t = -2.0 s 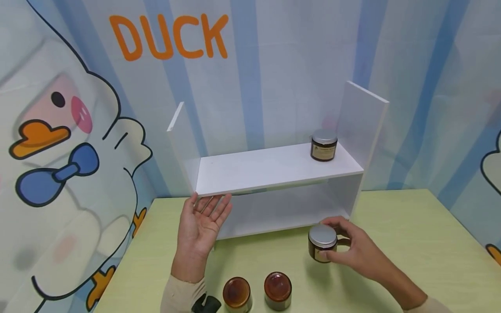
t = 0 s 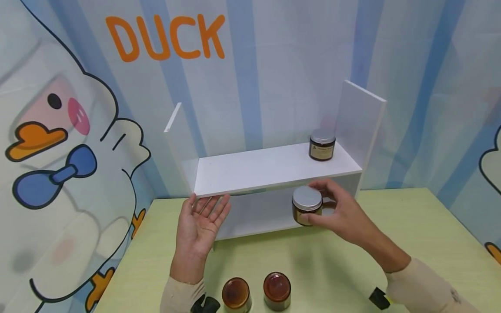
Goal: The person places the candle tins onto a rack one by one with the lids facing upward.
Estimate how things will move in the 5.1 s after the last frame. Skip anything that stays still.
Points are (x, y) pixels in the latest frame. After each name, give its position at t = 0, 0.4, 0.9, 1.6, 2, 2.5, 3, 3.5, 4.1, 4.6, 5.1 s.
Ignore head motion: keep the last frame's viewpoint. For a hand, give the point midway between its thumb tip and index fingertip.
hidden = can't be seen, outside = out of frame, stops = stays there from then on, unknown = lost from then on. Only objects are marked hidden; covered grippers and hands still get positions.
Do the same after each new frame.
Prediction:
amber candle jar with silver lid: (307, 206) (305, 198) (303, 193) (300, 183) (298, 179) (296, 174) (293, 166) (292, 164) stops
right hand: (301, 198) (300, 192) (296, 187) (294, 179) (293, 175) (290, 170) (287, 163) (287, 160) (287, 159) (288, 156) (287, 153)

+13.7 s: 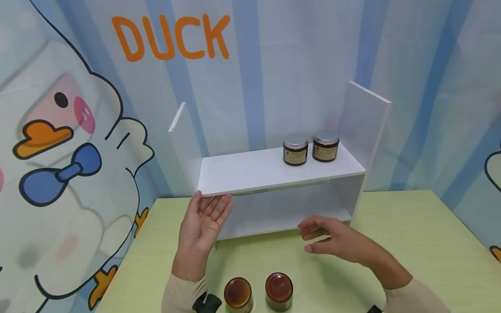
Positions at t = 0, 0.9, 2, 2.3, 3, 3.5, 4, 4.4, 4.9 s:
right hand: (298, 232) (294, 252) (290, 269) (288, 274) (281, 275) (277, 276) (275, 277) stops

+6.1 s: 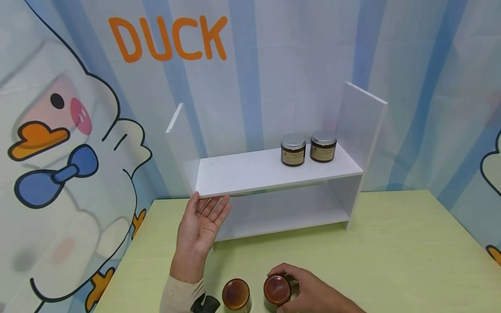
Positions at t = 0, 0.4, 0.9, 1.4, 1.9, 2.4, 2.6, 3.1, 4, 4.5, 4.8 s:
right hand: (269, 280) (271, 279) (273, 278) (275, 278) (277, 277) (278, 275) stops

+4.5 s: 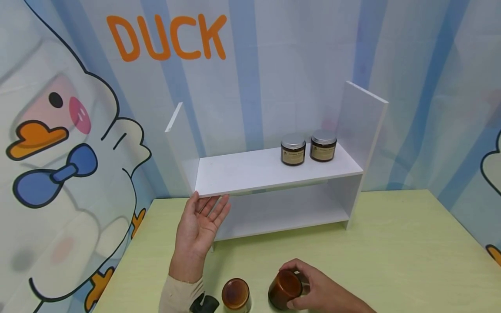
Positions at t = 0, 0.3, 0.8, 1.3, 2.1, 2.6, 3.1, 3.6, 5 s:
right hand: (280, 275) (280, 275) (282, 275) (283, 273) (285, 270) (286, 268) stops

